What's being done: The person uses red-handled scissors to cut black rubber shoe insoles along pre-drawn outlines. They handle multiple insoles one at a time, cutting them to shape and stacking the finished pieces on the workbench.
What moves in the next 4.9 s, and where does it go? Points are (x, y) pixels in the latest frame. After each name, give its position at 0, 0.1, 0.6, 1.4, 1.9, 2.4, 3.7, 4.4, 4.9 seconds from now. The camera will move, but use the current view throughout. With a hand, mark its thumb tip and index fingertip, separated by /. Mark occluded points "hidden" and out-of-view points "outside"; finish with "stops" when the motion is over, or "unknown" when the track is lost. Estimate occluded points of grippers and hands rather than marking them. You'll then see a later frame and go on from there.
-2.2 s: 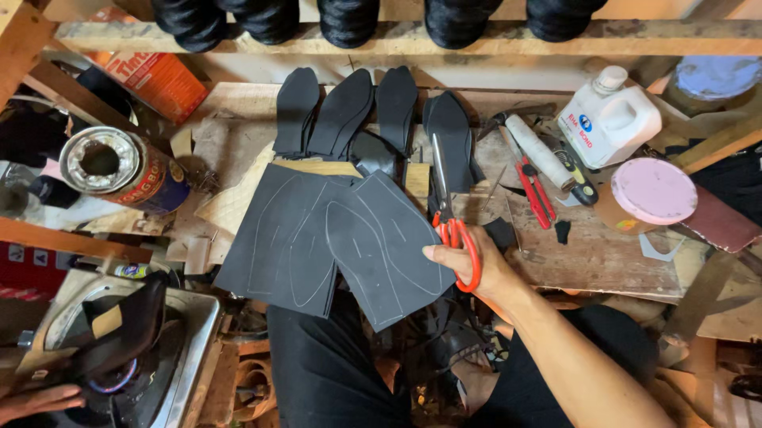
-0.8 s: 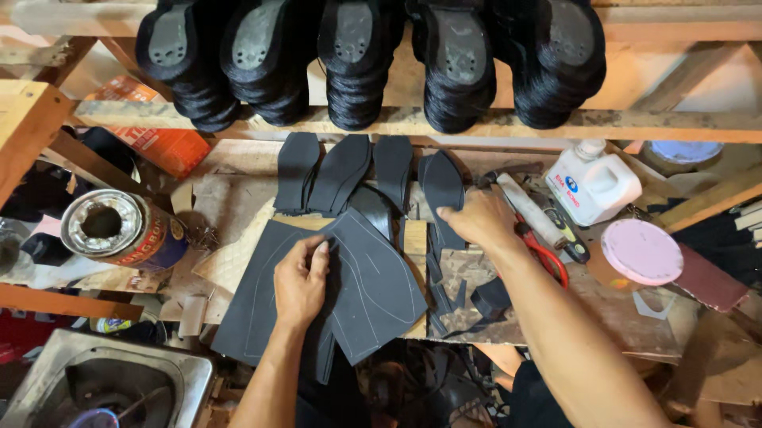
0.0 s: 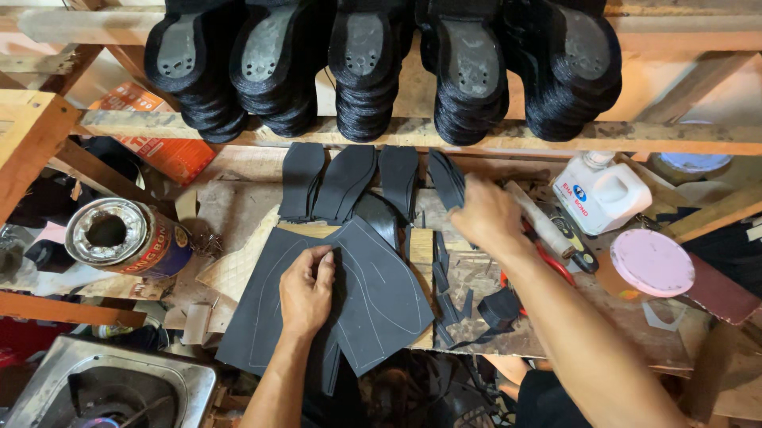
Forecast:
stack of cut black insoles: (446, 182) (443, 183) (471, 183) (454, 185) (431, 175) (443, 184) stops
bunch of black rubber scraps: (450, 307) (450, 307) (450, 307) (450, 307) (450, 307) (456, 315) (443, 368) hidden hidden
right hand: (449, 207)/(468, 181) (446, 209)/(465, 189) (454, 174)/(467, 152) (437, 172)/(450, 152) (419, 187)/(423, 167) (445, 278)/(438, 267) (455, 339)/(448, 339) (460, 318)/(456, 305) (446, 349)/(442, 329)

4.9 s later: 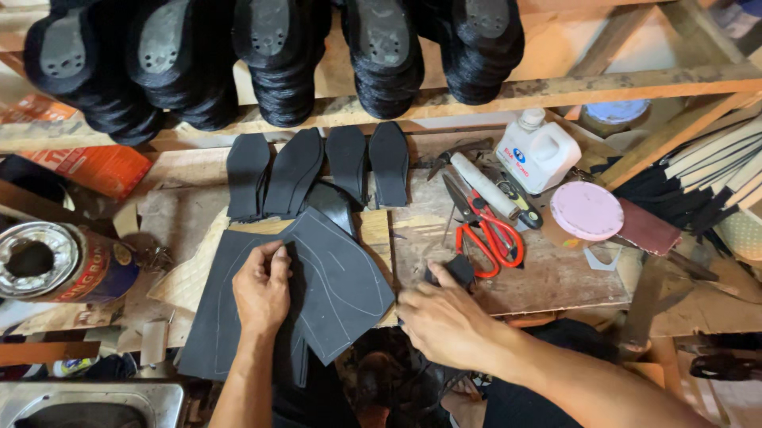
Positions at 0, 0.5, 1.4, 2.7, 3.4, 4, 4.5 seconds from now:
red-handled scissors: (472, 226) (472, 226) (472, 226) (472, 226) (471, 228) (471, 270) (431, 358)
black rubber sheet with insole outline: (337, 284) (337, 284) (337, 284) (337, 284) (327, 276) (327, 253) (336, 245)
black heel block: (455, 272) (432, 238) (423, 226) stops
left hand: (285, 243)/(284, 237) (285, 242)/(283, 237) (286, 242)/(284, 238) (312, 331)/(317, 323) (321, 326)/(323, 306) (341, 311)/(322, 272) (345, 302)/(326, 261)
right hand: (416, 323)/(410, 305) (433, 252)/(428, 221) (467, 88)/(478, 71) (437, 265)/(443, 241) (492, 239)/(492, 214) (465, 309)/(460, 284) (434, 396)/(434, 376)

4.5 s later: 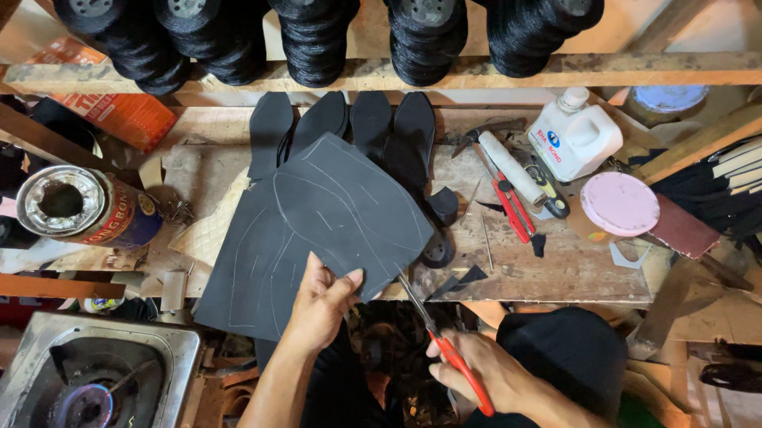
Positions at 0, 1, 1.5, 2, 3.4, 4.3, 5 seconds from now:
red-handled scissors: (438, 336) (435, 340) (435, 342) (434, 346) (438, 329) (443, 325) (449, 356)
black rubber sheet with insole outline: (354, 215) (367, 227) (368, 231) (369, 232) (380, 235) (377, 247) (390, 270)
left hand: (357, 273)/(342, 230) (371, 284)/(355, 237) (374, 286)/(352, 234) (368, 271)/(349, 232) (381, 267)/(365, 231) (369, 266)/(353, 231) (374, 267)/(359, 234)
right hand: (436, 371)/(438, 353) (430, 365)/(438, 356) (434, 368)/(447, 368) (431, 370)/(451, 373) (416, 339)/(424, 342) (435, 344)/(441, 358) (415, 344)/(426, 348)

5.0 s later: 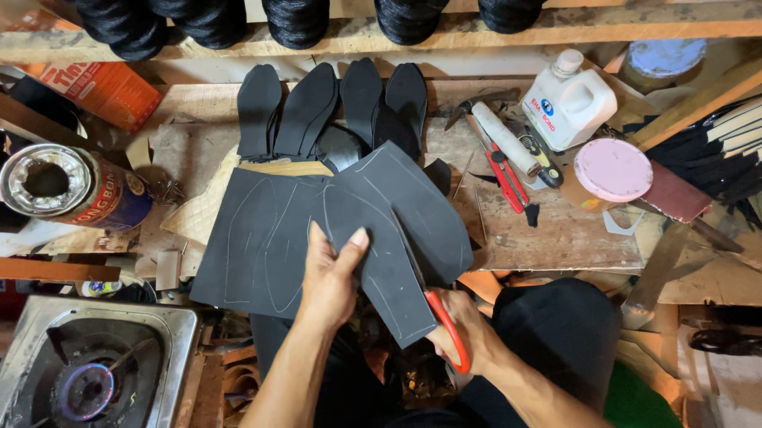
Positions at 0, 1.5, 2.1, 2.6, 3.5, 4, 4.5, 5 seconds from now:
red-handled scissors: (439, 315) (441, 292) (462, 297) (485, 293) (500, 241) (472, 279) (461, 295) (455, 300)
black rubber sheet with insole outline: (383, 241) (396, 267) (411, 278) (431, 273) (452, 240) (415, 273) (408, 293) (399, 299)
left hand: (368, 240)/(352, 208) (387, 250)/(379, 209) (405, 256)/(399, 214) (430, 250)/(428, 207) (456, 219)/(459, 186) (422, 234)/(426, 211) (413, 254)/(417, 231) (406, 259)/(410, 235)
right hand: (411, 315)/(421, 320) (436, 318)/(432, 315) (455, 322)/(468, 330) (475, 316)/(501, 331) (489, 261)/(502, 273) (459, 300)/(463, 299) (446, 318)/(451, 316) (438, 318)/(448, 323)

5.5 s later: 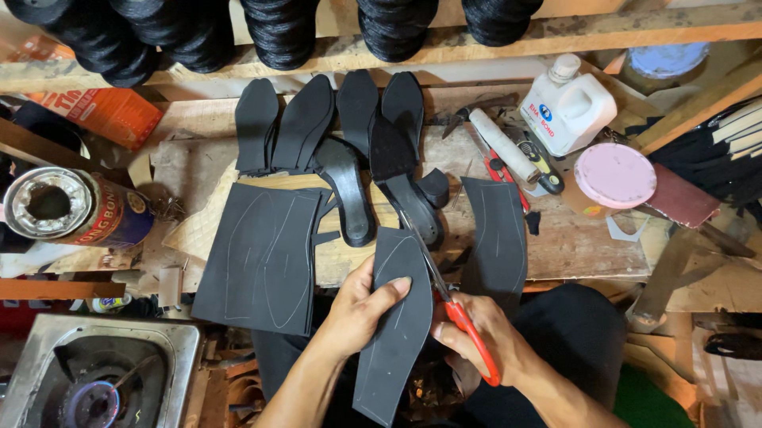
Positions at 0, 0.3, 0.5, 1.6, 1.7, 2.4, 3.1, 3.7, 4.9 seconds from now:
red-handled scissors: (450, 303) (448, 301) (448, 301) (481, 295) (471, 286) (439, 289) (455, 319) (469, 332) (464, 329)
black rubber sheet with insole outline: (395, 323) (393, 325) (389, 327) (359, 312) (358, 278) (333, 259) (327, 253) (327, 251) (349, 254)
left hand: (404, 282)/(411, 258) (407, 287)/(416, 263) (403, 291)/(413, 267) (367, 277)/(391, 263) (393, 289)/(404, 255) (384, 259)/(376, 243) (380, 270)/(376, 254) (381, 278)/(381, 259) (388, 297)/(390, 269)
right hand: (437, 327)/(440, 328) (441, 328)/(441, 325) (441, 331)/(439, 325) (478, 333)/(485, 338) (458, 313)/(464, 323) (427, 319)/(423, 317) (448, 347)/(454, 351) (458, 354)/(475, 355) (456, 353)/(484, 357)

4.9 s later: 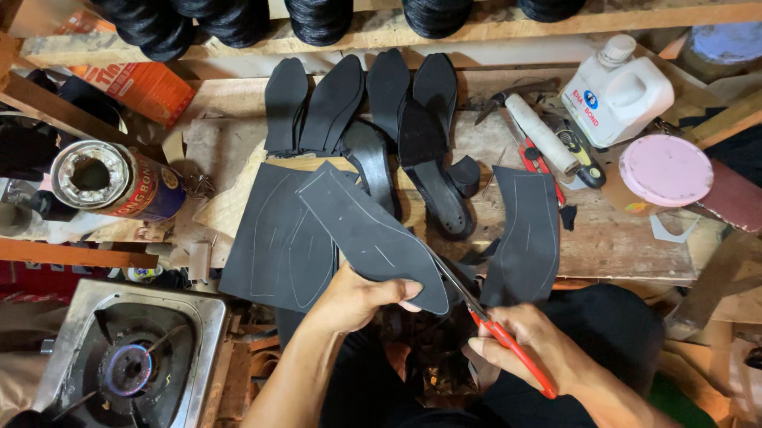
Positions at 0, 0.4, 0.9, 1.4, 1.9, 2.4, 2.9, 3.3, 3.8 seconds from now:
red-handled scissors: (486, 322) (476, 321) (478, 319) (475, 315) (477, 318) (482, 324) (491, 350) (501, 368) hidden
black rubber sheet with insole outline: (374, 239) (376, 233) (394, 246) (414, 259) (410, 264) (423, 288) (423, 289) (437, 310) (435, 315)
left hand: (411, 285)/(414, 257) (399, 258)/(376, 212) (411, 274)/(393, 224) (408, 267)/(401, 216) (406, 265)/(400, 221) (414, 268)/(406, 223) (407, 260)/(397, 216) (413, 265)/(397, 216) (412, 270)/(396, 219)
right hand: (477, 346)/(505, 352) (466, 344)/(484, 351) (468, 345)/(480, 349) (469, 344)/(472, 340) (470, 345)/(486, 348) (469, 350)/(454, 333) (460, 345)/(460, 345) (442, 325)/(435, 327) (445, 327)/(437, 331)

